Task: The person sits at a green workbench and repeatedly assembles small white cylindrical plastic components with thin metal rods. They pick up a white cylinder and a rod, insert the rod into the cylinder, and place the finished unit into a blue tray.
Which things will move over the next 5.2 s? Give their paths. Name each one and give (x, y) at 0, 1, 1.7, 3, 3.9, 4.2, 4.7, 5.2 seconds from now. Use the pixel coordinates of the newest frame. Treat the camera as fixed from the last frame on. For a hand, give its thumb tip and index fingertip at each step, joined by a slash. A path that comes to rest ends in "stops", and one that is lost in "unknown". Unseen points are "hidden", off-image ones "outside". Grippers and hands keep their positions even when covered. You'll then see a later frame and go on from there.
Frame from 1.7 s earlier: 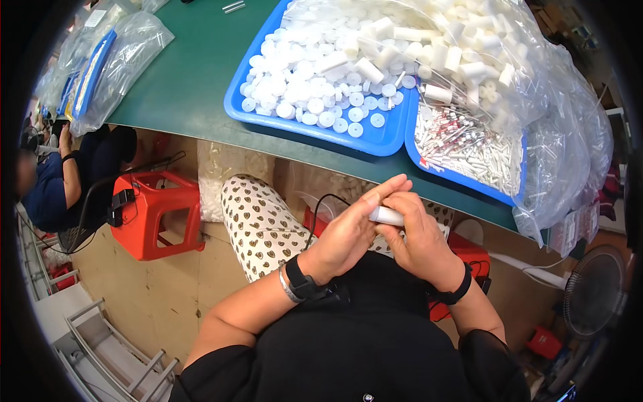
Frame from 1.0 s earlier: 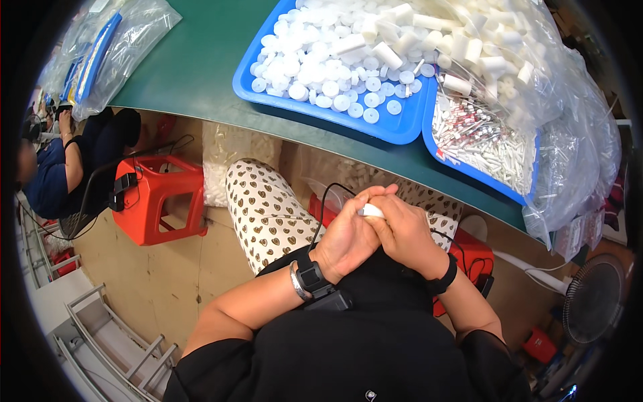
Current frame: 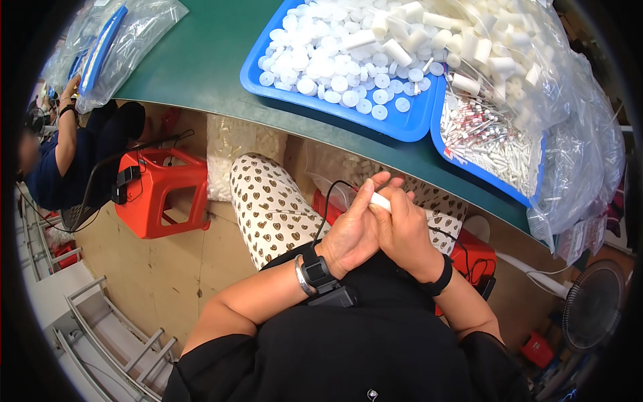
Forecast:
white round cap: hidden hidden hidden (403, 169) (401, 179) (401, 178) (407, 186) (412, 185)
thin wired rod: hidden hidden hidden (431, 182) (425, 194) (425, 186) (420, 190) (417, 188)
left hand: (365, 179)/(394, 174) (362, 186)/(386, 188) (397, 140)/(401, 128) (392, 164)/(413, 155) (392, 173)/(408, 167) (393, 174)/(407, 168) (399, 180)/(413, 176) (405, 183)/(421, 184)
right hand: (376, 206)/(379, 194) (369, 207)/(371, 197) (476, 151)/(474, 136) (440, 192)/(446, 190) (433, 198)/(440, 202) (433, 193)/(439, 198) (429, 197)/(435, 198) (420, 196)/(424, 199)

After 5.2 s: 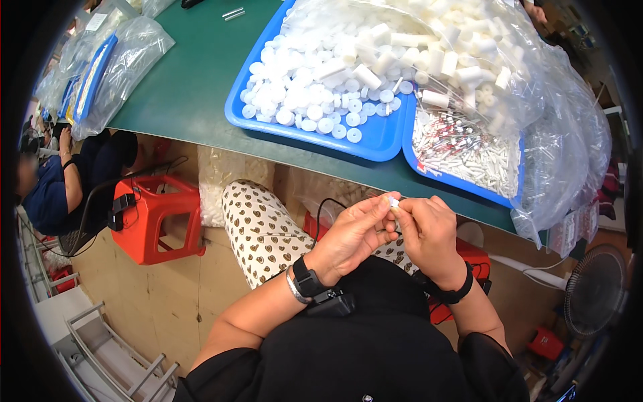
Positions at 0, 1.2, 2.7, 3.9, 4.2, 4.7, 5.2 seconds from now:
white cylinder: (435, 98) (435, 98) (434, 188) (387, 217) (375, 209) (391, 203) (381, 202)
white round cap: (390, 201) (371, 182) (407, 193) (377, 208) (361, 196) (375, 198) (358, 198)
thin wired rod: (395, 204) (398, 198) (423, 217) (389, 230) (386, 227) (406, 211) (399, 206)
left hand: (383, 200)/(399, 199) (361, 177)/(378, 171) (400, 189)/(412, 179) (381, 220)/(385, 200) (369, 201)/(374, 193) (379, 182)/(392, 198) (374, 186)/(384, 192)
right hand: (398, 211)/(402, 214) (427, 218)/(431, 211) (432, 194)/(427, 173) (395, 220)/(394, 212) (507, 162)/(508, 153) (526, 146)/(531, 141) (408, 220)/(412, 202)

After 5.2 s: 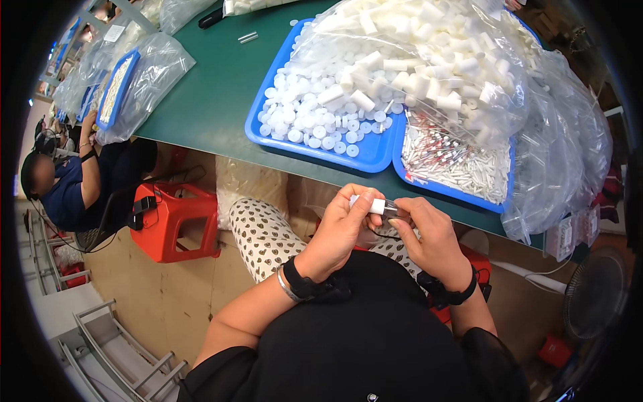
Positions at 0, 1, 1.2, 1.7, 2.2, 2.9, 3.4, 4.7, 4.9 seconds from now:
white cylinder: (373, 205) (368, 222) (368, 220) (357, 222) (359, 220) (354, 209) hidden hidden hidden
white round cap: (355, 202) (360, 223) (356, 219) (350, 221) (353, 216) (348, 209) hidden hidden hidden
white round cap: hidden hidden hidden hidden hidden hidden (353, 151) (381, 171) (373, 182)
left hand: (367, 192)/(377, 197) (379, 223)/(388, 199) (355, 205)/(379, 192) (342, 204)/(367, 199) (341, 203)/(369, 202) (342, 213)/(361, 222) (357, 155)/(356, 144) (373, 168)/(379, 160) (362, 177)/(375, 176)
right hand: (397, 221)/(400, 205) (374, 231)/(372, 216) (368, 225)/(371, 209) (355, 226)/(358, 212) (355, 223)/(357, 217) (355, 219)/(360, 207) (425, 167)/(419, 160) (418, 194)/(423, 190) (413, 200)/(417, 196)

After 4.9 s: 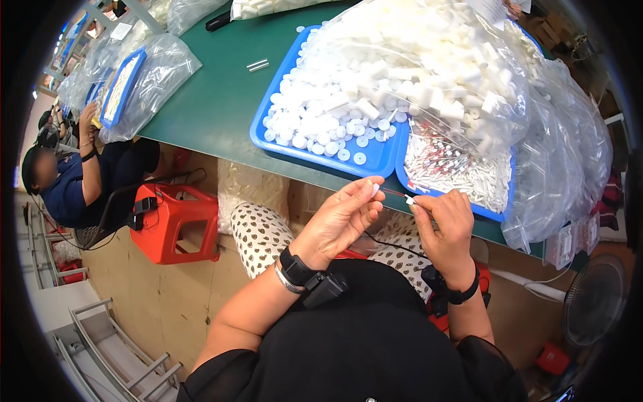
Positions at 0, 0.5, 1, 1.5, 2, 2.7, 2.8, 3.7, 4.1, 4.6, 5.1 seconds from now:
white cylinder: (368, 110) (368, 110) (368, 110) (368, 110) (368, 110) (368, 110) (368, 110) (368, 110) (368, 110) (363, 108) (375, 192)
white round cap: (376, 189) (377, 194) (375, 193) (386, 207) (388, 207) (377, 197) (378, 195) (387, 197) (374, 195) (371, 200) (358, 181)
thin wired rod: (409, 200) (405, 203) (399, 210) (396, 211) (392, 209) (393, 213) (394, 211) (395, 202) (392, 208) (386, 216) (379, 197)
left hand: (365, 184)/(378, 183) (365, 186)/(384, 190) (364, 185)/(381, 189) (378, 197)/(390, 200) (379, 202)/(393, 205) (367, 190)/(381, 197) (366, 190)/(381, 193) (379, 196)/(391, 184) (365, 191)/(379, 186) (362, 193)/(379, 192) (346, 180)/(364, 174)
right hand: (415, 207)/(419, 204) (413, 211)/(417, 207) (407, 218)/(411, 212) (405, 217)/(409, 213) (396, 214)/(397, 213) (433, 176)/(435, 175) (433, 177)/(434, 174) (402, 208)/(399, 206) (416, 154)/(415, 146) (363, 120)/(374, 112) (379, 203)/(384, 192)

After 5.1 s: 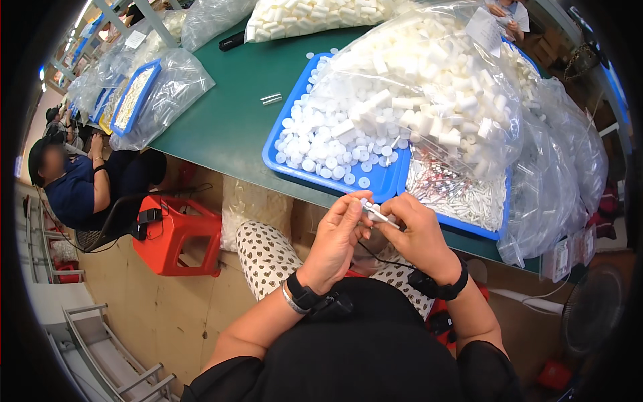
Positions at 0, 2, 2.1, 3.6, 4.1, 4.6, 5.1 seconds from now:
white cylinder: (378, 213) (378, 231) (379, 233) (386, 236) (377, 233) stops
white round cap: (363, 203) (365, 233) (365, 235) (376, 234) (368, 228) (365, 231) (366, 234)
left hand: (352, 202)/(368, 197) (382, 228)/(385, 226) (383, 230)/(385, 227) (371, 223)/(392, 213) (358, 218)/(382, 210) (361, 218)/(386, 212) (365, 221)/(386, 213)
right hand: (382, 224)/(386, 213) (399, 244)/(400, 227) (400, 244)/(400, 228) (384, 241)/(388, 229) (371, 240)/(376, 226) stops

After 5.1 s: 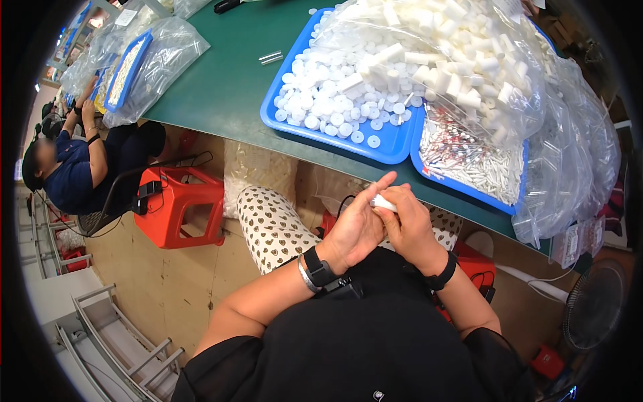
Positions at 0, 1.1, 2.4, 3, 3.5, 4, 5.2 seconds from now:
white round cap: hidden hidden hidden hidden hidden (395, 181) (404, 194)
thin wired rod: hidden hidden hidden hidden (453, 140) (419, 192) (410, 199)
left hand: (375, 185)/(397, 177) (367, 182)/(393, 183) (344, 201)/(353, 200) (378, 143)/(378, 134) (379, 138)/(378, 135) (383, 170)/(392, 173) (398, 193)/(409, 188)
right hand: (381, 210)/(384, 192) (402, 208)/(389, 197) (381, 213)/(380, 199) (429, 125)/(434, 122) (441, 132)/(444, 132) (431, 199)/(435, 196) (410, 205)/(407, 212)

